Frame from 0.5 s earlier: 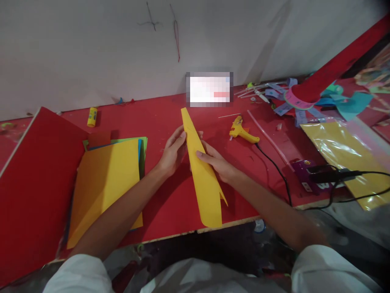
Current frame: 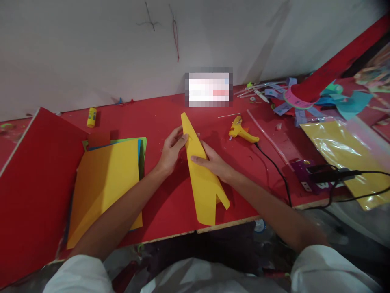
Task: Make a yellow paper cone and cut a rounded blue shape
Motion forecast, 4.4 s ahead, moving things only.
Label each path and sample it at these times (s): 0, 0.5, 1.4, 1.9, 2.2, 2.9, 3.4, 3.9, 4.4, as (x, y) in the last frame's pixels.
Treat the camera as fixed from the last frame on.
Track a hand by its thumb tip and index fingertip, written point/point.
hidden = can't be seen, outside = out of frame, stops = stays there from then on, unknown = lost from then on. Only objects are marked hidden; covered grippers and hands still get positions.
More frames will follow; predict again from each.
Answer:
yellow paper cone: (202, 173) (210, 171) (212, 173) (207, 173) stops
left hand: (190, 134)/(191, 129) (177, 129)/(178, 141) (189, 136)/(187, 144) (190, 141)/(189, 145) (189, 143)/(189, 145) (189, 145)/(190, 146) stops
right hand: (189, 157)/(190, 145) (205, 139)/(199, 141) (206, 139)/(199, 133) (196, 150)/(200, 125) (195, 151)/(197, 125) (193, 153)/(191, 130) (195, 155)/(191, 131) stops

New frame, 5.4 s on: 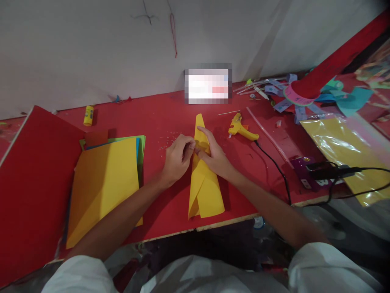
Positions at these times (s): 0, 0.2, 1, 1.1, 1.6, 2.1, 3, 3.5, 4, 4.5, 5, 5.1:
yellow paper cone: (204, 175) (205, 185) (204, 174) (206, 175) (206, 173) (205, 166) (197, 149) (189, 143) (180, 139) (176, 135) (182, 130) (186, 126)
left hand: (192, 144)/(195, 147) (213, 161)/(218, 156) (183, 131)/(184, 128) (186, 131)/(191, 133) (191, 135)/(191, 135) (183, 131)/(185, 131) (189, 135)/(192, 131) (184, 132)/(181, 126) (176, 128)/(178, 127) (177, 128)/(172, 127) (184, 131)/(187, 132) (189, 134)/(190, 139)
right hand: (195, 149)/(196, 126) (192, 151)/(192, 127) (196, 148)/(197, 128) (198, 146)/(191, 132) (196, 147)/(193, 129) (197, 146)/(193, 130) (199, 146)/(196, 127) (214, 134)/(194, 127) (200, 146)/(196, 134) (211, 138)/(199, 126) (208, 135)/(209, 128) (210, 134)/(210, 126)

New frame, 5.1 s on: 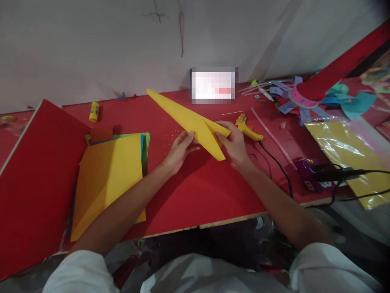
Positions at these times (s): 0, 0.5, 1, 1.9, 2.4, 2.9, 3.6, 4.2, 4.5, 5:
yellow paper cone: (192, 124) (197, 123) (195, 128) (196, 127) (193, 146) (169, 133) (184, 145) (182, 125) (174, 94) (172, 78)
yellow-handled scissors: hidden hidden (132, 175) (160, 159) (161, 138) (204, 131) (219, 141) (216, 135) (217, 133) (214, 131)
stack of yellow and blue paper sheets: (110, 184) (108, 183) (110, 197) (121, 182) stops
left hand: (194, 131)/(195, 137) (159, 152)/(164, 141) (121, 156)/(127, 154) (168, 145)/(161, 145) (154, 103)/(147, 119) (210, 90)/(202, 107) (182, 146)/(185, 136) (184, 135)/(180, 120) (183, 111)/(176, 92) (179, 98)/(174, 84)
right hand: (215, 132)/(215, 125) (217, 130)/(217, 124) (214, 133)/(215, 127) (214, 132)/(213, 127) (214, 136)/(208, 137) (202, 170)/(195, 161) (221, 166)/(206, 160) (213, 152)/(207, 153) (213, 147)/(209, 148) (206, 150)/(209, 142)

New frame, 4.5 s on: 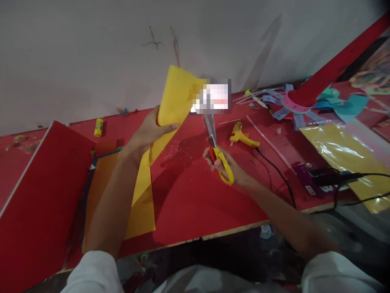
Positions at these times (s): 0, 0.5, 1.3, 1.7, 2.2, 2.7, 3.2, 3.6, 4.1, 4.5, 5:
yellow paper cone: (172, 110) (169, 98) (174, 108) (172, 109) (172, 109) (170, 109) (169, 109) (170, 111) (174, 116) (179, 120) (179, 124)
left hand: (181, 125)/(175, 107) (176, 115)/(172, 102) (180, 126)/(174, 108) (179, 126)/(174, 106) (178, 126)/(175, 107) (177, 126)/(173, 108) (178, 127)/(172, 109) (176, 128)/(171, 114) (179, 133)/(176, 121) (180, 139)/(173, 134) (179, 142)/(174, 135)
right hand: (211, 158)/(208, 158) (205, 159)/(208, 151) (206, 160)/(212, 154) (206, 159)/(214, 155) (206, 162)/(211, 154) (206, 163)/(211, 155) (205, 159)/(219, 156) (206, 160)/(215, 156) (205, 160)/(218, 157) (204, 160)/(216, 156) (205, 161)/(214, 155)

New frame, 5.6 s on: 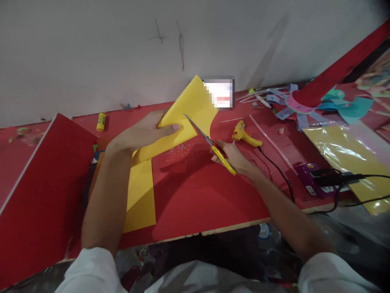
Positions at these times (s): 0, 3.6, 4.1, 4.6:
yellow paper cone: (180, 120) hidden (179, 129) (179, 107)
yellow-handled scissors: (211, 145) (217, 138) stops
right hand: (207, 158)/(214, 153) (211, 150)/(219, 152) (213, 155)/(216, 159) unknown

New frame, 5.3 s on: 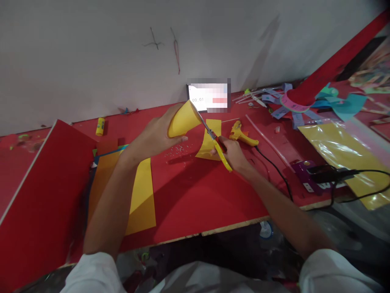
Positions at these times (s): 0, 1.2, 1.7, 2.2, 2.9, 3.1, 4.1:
yellow paper cone: (180, 123) (179, 121) (186, 121) (177, 112) (181, 124) stops
left hand: (191, 137)/(186, 104) (188, 131)/(184, 111) (193, 133)/(186, 112) (176, 125)/(176, 103) (179, 136)/(184, 118) (186, 138)/(185, 121) (186, 140)/(183, 125)

